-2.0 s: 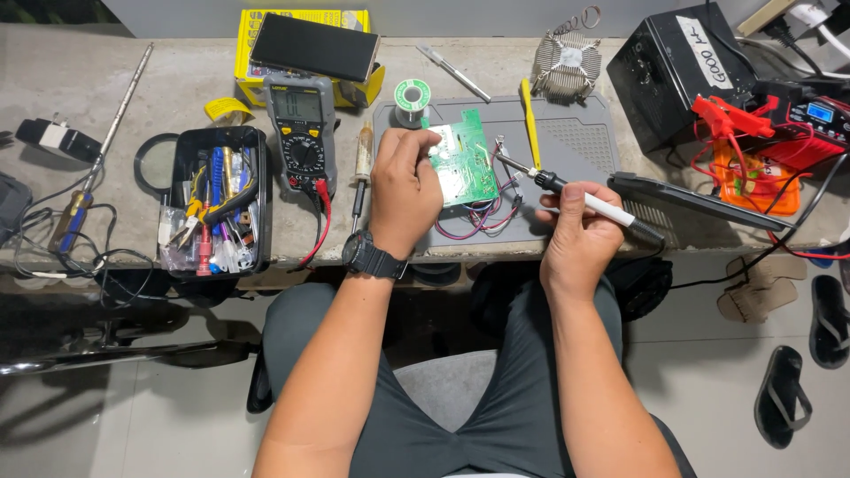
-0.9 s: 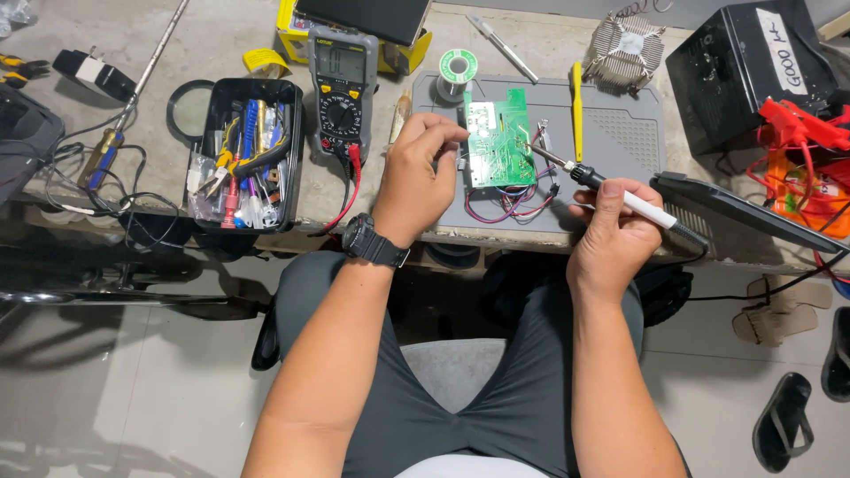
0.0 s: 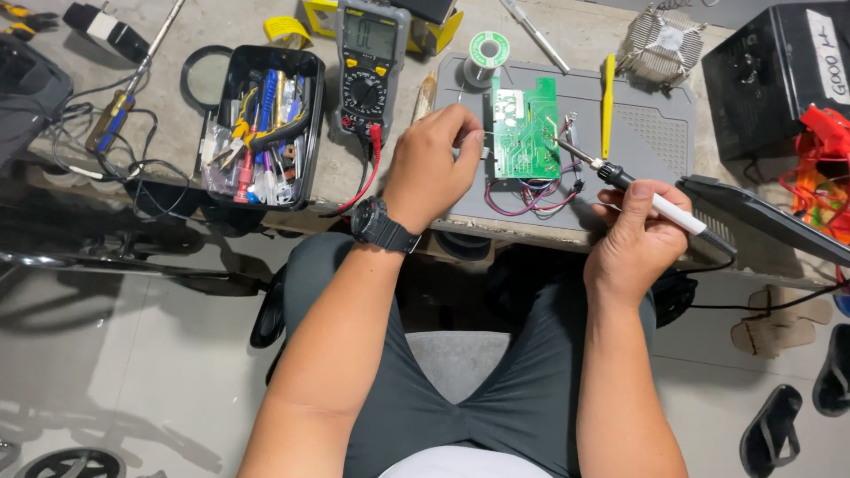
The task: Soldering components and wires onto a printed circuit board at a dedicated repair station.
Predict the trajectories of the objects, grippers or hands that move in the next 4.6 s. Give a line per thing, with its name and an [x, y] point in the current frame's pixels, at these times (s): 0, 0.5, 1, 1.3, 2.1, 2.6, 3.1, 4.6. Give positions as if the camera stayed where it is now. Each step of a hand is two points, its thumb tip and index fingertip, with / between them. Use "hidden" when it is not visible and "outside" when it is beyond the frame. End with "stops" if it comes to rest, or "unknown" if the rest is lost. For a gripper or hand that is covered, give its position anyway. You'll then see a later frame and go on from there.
white-handled soldering iron: [644, 195] [649, 191] [663, 187] [835, 69] outside outside outside [730, 7]
amber flux syringe: [425, 97] [425, 97] [425, 97] [433, 95] [478, 98] [471, 83] [475, 81] [462, 72]
short piece of solder wire: [483, 131] hidden hidden hidden hidden hidden hidden [403, 171]
left hand: [477, 133]/[476, 139] [477, 124]/[475, 136] [436, 133]/[447, 122] [443, 130]/[452, 118] [470, 133]/[474, 90] [459, 119]/[463, 83] [463, 118]/[463, 83] [455, 114]/[441, 80]
right hand: [646, 181]/[646, 187] [647, 177]/[645, 188] [658, 177]/[661, 188] [820, 43]/[833, 53] outside outside outside [414, 231]/[420, 203]

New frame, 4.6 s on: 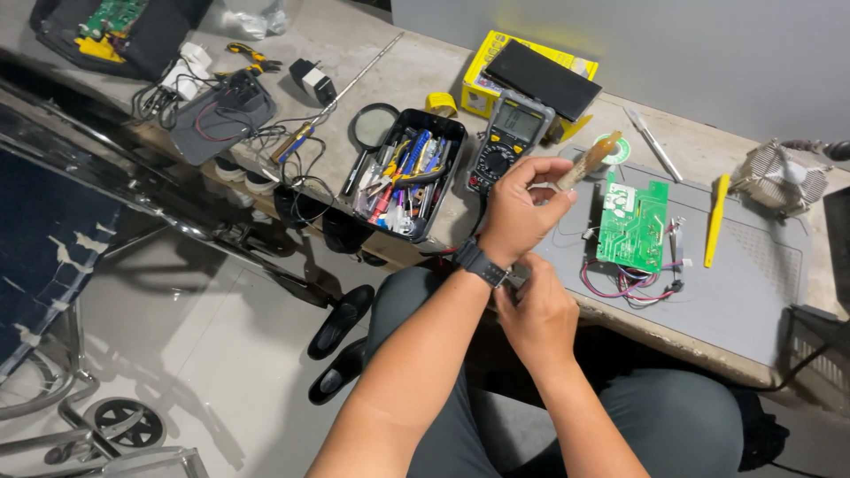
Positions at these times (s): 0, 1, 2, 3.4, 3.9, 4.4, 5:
amber flux syringe: [588, 161] [549, 146] [572, 187] [591, 185] [626, 186] [628, 193] [627, 209]
small black-handled screwdriver: [518, 272] [503, 251] [682, 255] [611, 239] [600, 250] [588, 242] [590, 271]
left hand: [573, 193]/[568, 163] [522, 179]/[522, 148] [581, 196]/[594, 177] [598, 198]/[611, 190] [615, 207]/[639, 200] [604, 206]/[624, 212] [610, 216]/[636, 233]
right hand: [506, 284]/[522, 260] [496, 272]/[495, 254] [693, 266]/[688, 245] [607, 257]/[621, 239] [596, 258]/[605, 239] [734, 259]/[730, 246] [679, 237]/[689, 240]

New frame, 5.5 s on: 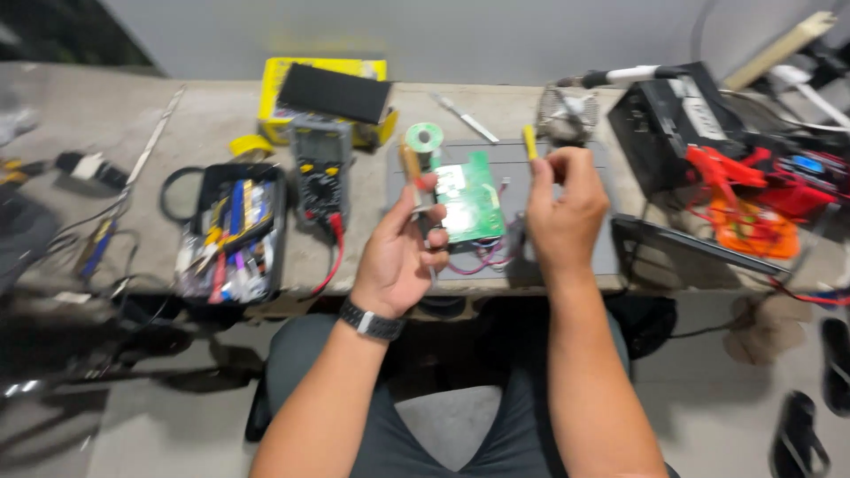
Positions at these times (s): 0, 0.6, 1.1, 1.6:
small component with metal leads: hidden [451, 176] [470, 170] [464, 172]
left hand: [409, 191]/[437, 182] [417, 197]/[424, 177] [403, 193]/[419, 198] [409, 199]/[413, 199]
right hand: [538, 159]/[548, 165] [457, 191]/[461, 175] [479, 184]/[476, 172] [476, 186]/[473, 173]

